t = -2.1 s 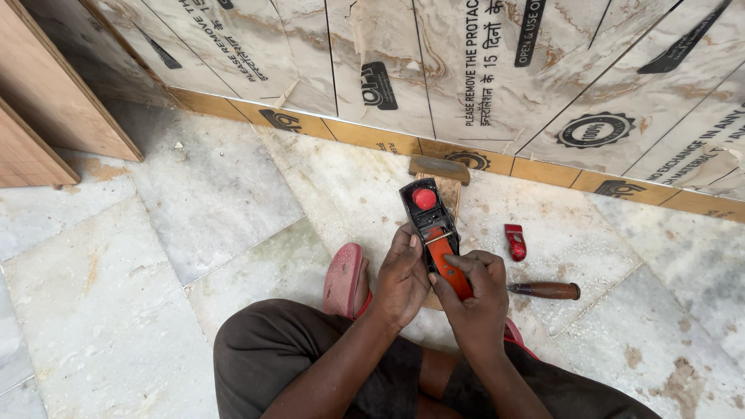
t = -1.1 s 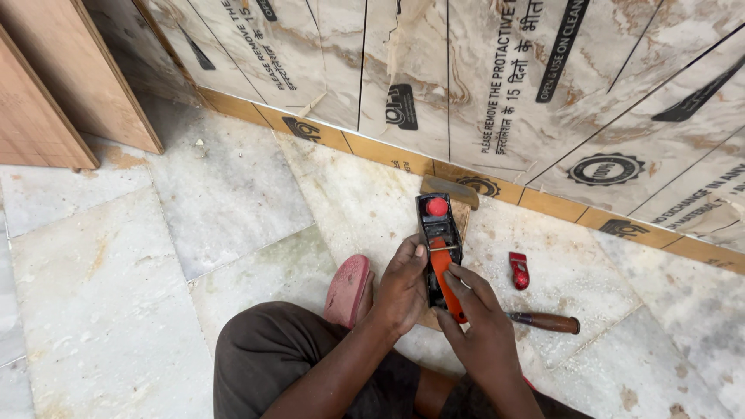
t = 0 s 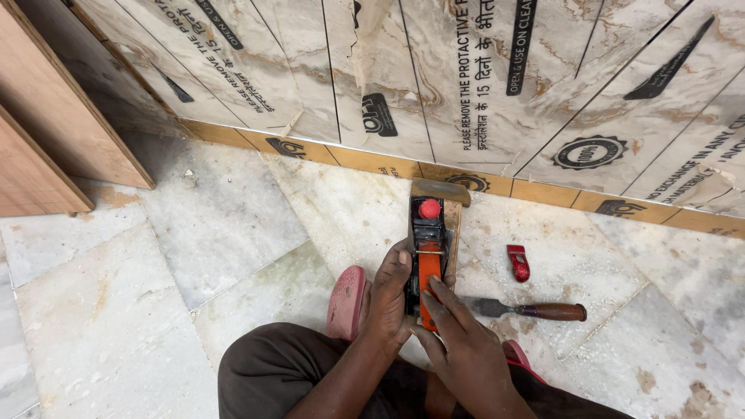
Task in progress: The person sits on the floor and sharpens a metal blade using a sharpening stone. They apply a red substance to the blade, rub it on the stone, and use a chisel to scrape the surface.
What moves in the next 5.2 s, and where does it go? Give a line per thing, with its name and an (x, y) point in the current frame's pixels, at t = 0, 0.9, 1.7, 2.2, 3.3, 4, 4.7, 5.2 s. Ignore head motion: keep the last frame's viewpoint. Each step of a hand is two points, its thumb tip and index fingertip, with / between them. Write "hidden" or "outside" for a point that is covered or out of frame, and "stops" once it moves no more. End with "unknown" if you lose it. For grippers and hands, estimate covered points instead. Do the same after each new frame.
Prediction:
right hand: (416, 333)/(426, 295) (417, 327)/(424, 295) (418, 327)/(427, 295) (420, 328)/(431, 293) (422, 325)/(437, 292) (415, 331)/(433, 286) (419, 326)/(431, 287) (527, 255)/(542, 247)

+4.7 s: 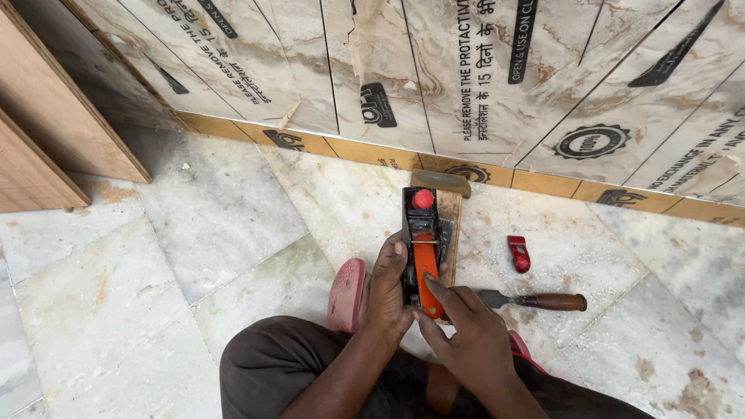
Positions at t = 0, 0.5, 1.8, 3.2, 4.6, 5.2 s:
black hand plane with red knob: (423, 242) (418, 241) (412, 236) stops
red lever cap: (519, 254) (519, 254) (460, 260) (452, 273) (457, 268) (426, 269)
left hand: (399, 242)/(417, 230) (394, 242)/(416, 230) (392, 237)/(403, 223) stops
right hand: (419, 317)/(431, 277) (527, 244)/(542, 235) (488, 252)/(465, 255) (434, 279)/(450, 271) (444, 293)/(460, 263) (420, 285)/(430, 255)

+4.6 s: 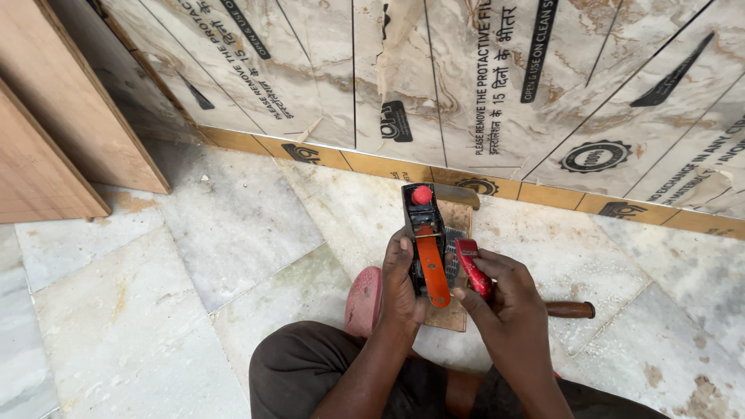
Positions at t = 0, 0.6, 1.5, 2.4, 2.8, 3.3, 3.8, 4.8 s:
black hand plane with red knob: (425, 235) (427, 236) (431, 237) (425, 234) (427, 235) (434, 233) (463, 232) (451, 229)
red lever cap: (473, 268) (444, 269) (436, 255) (441, 252) (444, 253) (456, 258) hidden hidden
left hand: (404, 240)/(418, 230) (408, 240)/(418, 227) (412, 241)/(422, 230) (414, 236)/(419, 223) (417, 240)/(420, 223) (434, 245)/(426, 222) (469, 270)/(439, 224) (458, 264)/(429, 224)
right hand: (461, 291)/(475, 264) (438, 284)/(447, 256) (426, 269)/(445, 245) (430, 295)/(454, 243) (446, 281)/(456, 244) (449, 283)/(465, 244) (472, 286)/(474, 261) (463, 289)/(466, 259)

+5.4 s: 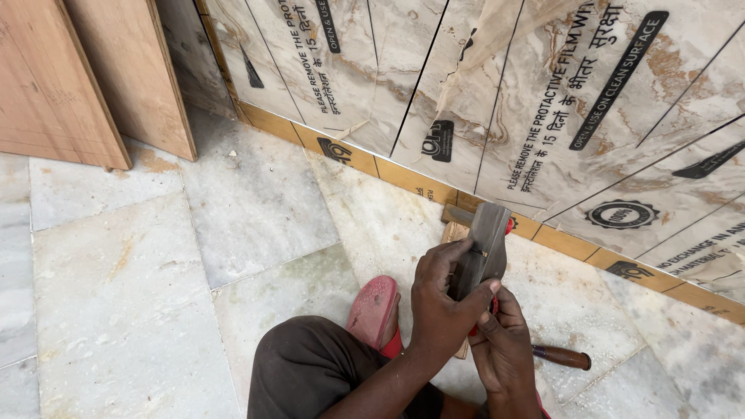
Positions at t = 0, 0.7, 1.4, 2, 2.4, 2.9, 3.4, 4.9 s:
black hand plane with red knob: (482, 251) (483, 252) (462, 252) (459, 251) (450, 246) stops
orange plane blade: hidden hidden (469, 300) (462, 303) (458, 297) (456, 295) (456, 294) (449, 288)
red lever cap: (494, 304) (498, 301) (475, 279) (468, 273) (458, 269) stops
left hand: (493, 285)/(467, 242) (491, 284)/(474, 247) (445, 255)/(455, 240) (436, 253)/(453, 244) (426, 250)/(447, 240) stops
right hand: (483, 310)/(485, 283) (484, 310)/(490, 281) (477, 297)/(488, 276) (459, 288)/(484, 269) (449, 318)/(488, 285) (447, 318)/(472, 309) (452, 318)/(470, 310) (456, 301)/(477, 270)

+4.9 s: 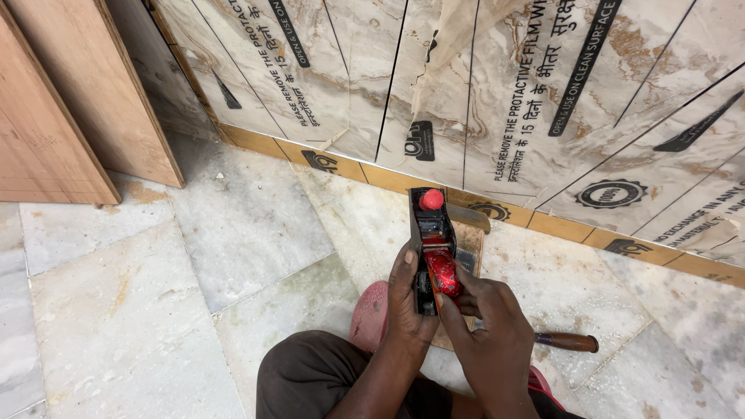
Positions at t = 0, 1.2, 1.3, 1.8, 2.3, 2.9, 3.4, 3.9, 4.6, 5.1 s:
right hand: (444, 302)/(461, 268) (432, 314)/(456, 298) (432, 313)/(455, 295) (428, 308)/(450, 294) (430, 293)/(455, 262) (434, 289)/(456, 273) (432, 283)/(455, 268) (437, 285)/(452, 267) (428, 310)/(447, 301) (427, 309)/(448, 306)

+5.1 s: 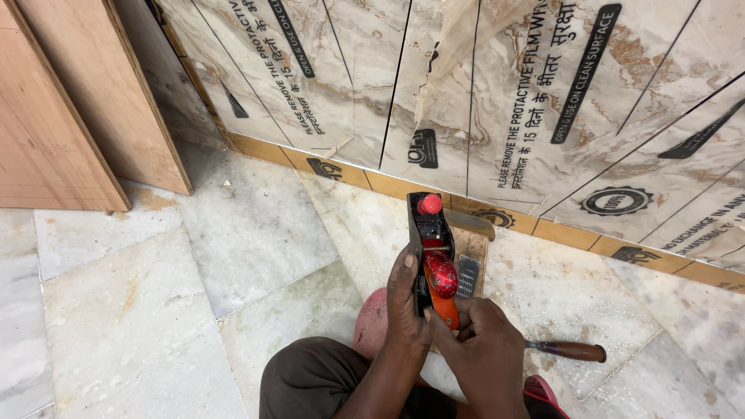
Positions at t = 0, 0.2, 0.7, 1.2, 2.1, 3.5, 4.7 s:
black hand plane with red knob: (430, 249) (430, 249) (432, 250) (432, 250) (442, 275) (433, 259) (429, 255)
orange plane blade: (442, 298) (442, 299) (442, 297) (434, 282) (444, 338) (445, 297) hidden
red lever cap: (439, 270) (439, 270) (443, 271) (443, 270) (447, 303) (445, 271) (450, 270)
left hand: (409, 256)/(426, 246) (409, 256)/(425, 245) (410, 258)/(428, 238) (411, 259)/(429, 241) (412, 285)/(434, 264) (418, 257)/(428, 245) (422, 260)/(426, 238)
right hand: (431, 317)/(451, 315) (431, 316)/(452, 314) (431, 296)/(461, 268) (435, 290)/(458, 285) (418, 346)/(473, 293) (452, 284)/(450, 261) (444, 280)/(461, 262)

